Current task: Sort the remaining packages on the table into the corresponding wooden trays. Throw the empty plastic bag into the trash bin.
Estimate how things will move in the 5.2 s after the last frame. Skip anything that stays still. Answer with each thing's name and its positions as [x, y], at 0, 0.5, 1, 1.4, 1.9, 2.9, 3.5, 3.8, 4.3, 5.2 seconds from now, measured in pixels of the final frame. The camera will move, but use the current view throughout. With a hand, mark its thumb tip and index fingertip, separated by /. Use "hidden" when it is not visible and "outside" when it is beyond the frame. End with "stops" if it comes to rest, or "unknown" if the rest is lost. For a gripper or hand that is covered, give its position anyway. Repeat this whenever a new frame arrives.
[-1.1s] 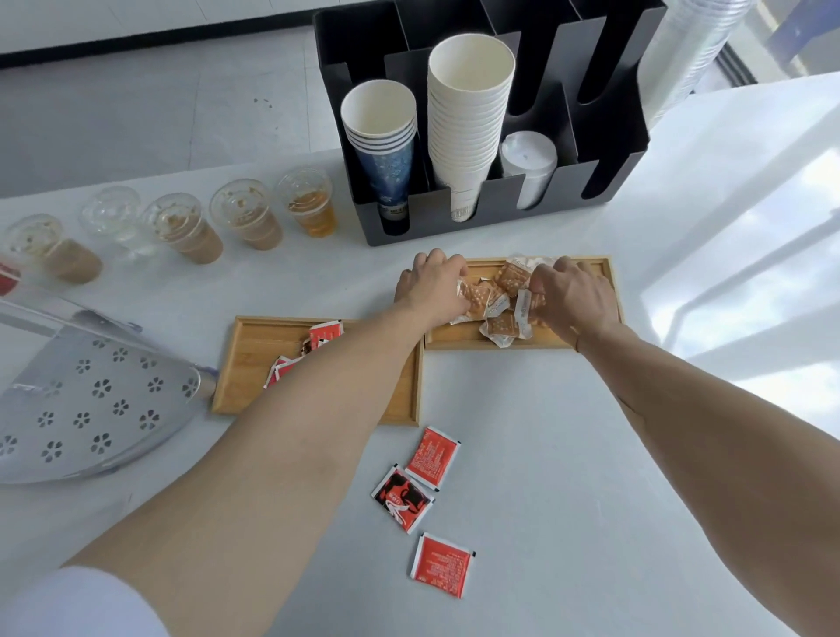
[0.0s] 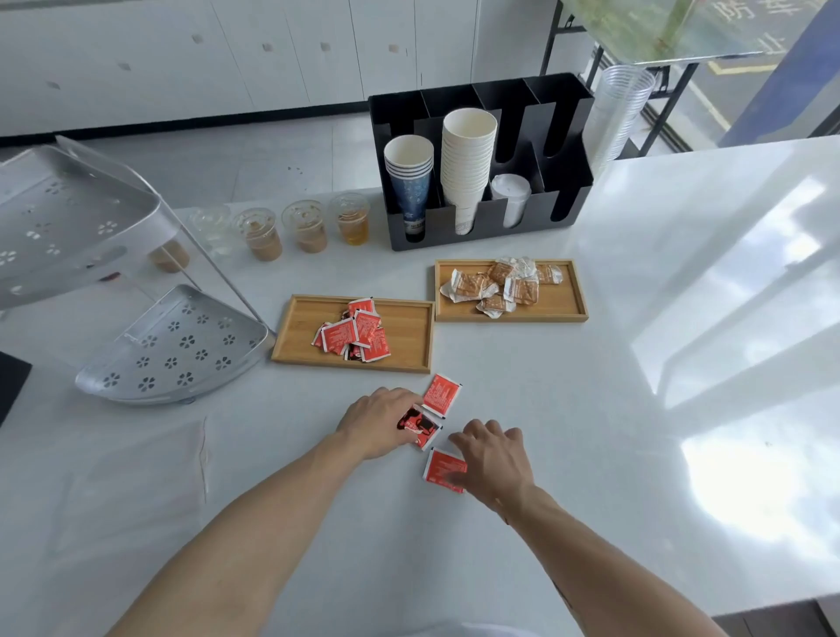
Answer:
red and black sachet: [419, 427] [415, 432] [436, 391] [449, 387] [443, 402] [307, 333] [327, 326] [326, 328] [317, 331] [317, 331]
red sachet: [445, 470] [451, 466] [504, 426] [524, 418] [531, 421] [395, 339] [402, 329] [396, 329] [404, 328] [404, 328]
red sachet: [440, 394] [440, 394] [445, 401] [456, 393] [448, 411] [309, 346] [324, 343] [327, 337] hidden hidden
left hand: [419, 434]/[420, 399] [421, 440]/[411, 419] [441, 394]/[433, 389] [451, 390]/[439, 386] [435, 398]/[437, 384] [299, 334]/[306, 330] [321, 326]/[323, 310] [317, 321]/[315, 303] [296, 382]/[292, 363] outside
right hand: [446, 470]/[455, 441] [461, 466]/[460, 444] [518, 425]/[500, 420] [542, 415]/[523, 409] [545, 417]/[531, 410] [397, 333]/[390, 325] [406, 321]/[403, 319] [401, 323]/[400, 315] [361, 357]/[374, 349] [236, 511]/[247, 494]

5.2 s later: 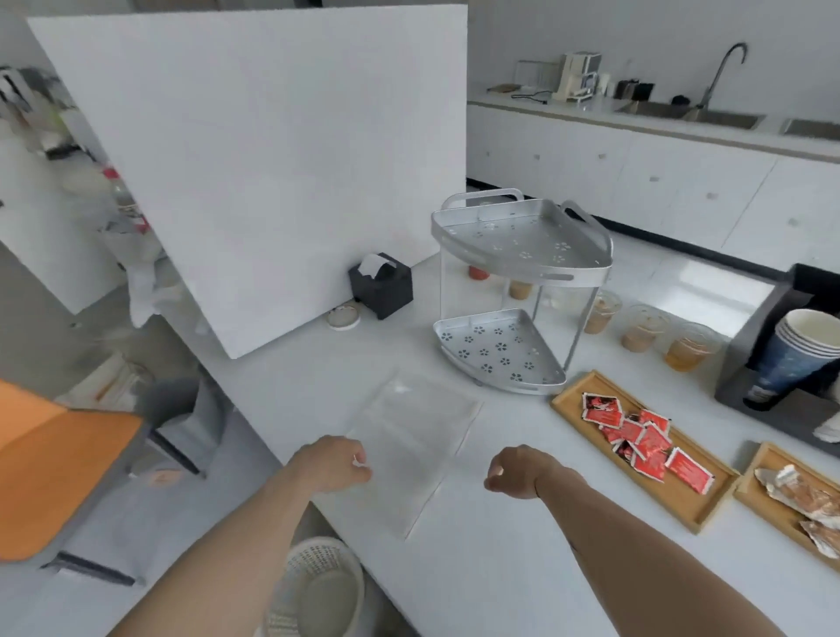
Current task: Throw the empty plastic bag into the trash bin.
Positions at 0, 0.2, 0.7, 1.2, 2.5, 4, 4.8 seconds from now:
clear plastic bag: [409, 447] [409, 447] [409, 447] [399, 473] [318, 497] [278, 619] [319, 609]
clear plastic bag: [420, 440] [420, 440] [420, 440] [424, 429] [389, 419] [302, 587] [325, 599]
left hand: [372, 473]/[365, 463] [341, 466]/[335, 455] [353, 439]/[347, 417] [350, 432]/[352, 428] [263, 470]/[257, 477] [247, 621]/[247, 615] [295, 613]/[293, 607]
right hand: [487, 479]/[490, 475] [457, 452]/[461, 450] [444, 410]/[454, 391] [447, 423]/[458, 391] [421, 409]/[410, 412] [313, 574]/[315, 571] [335, 585]/[333, 588]

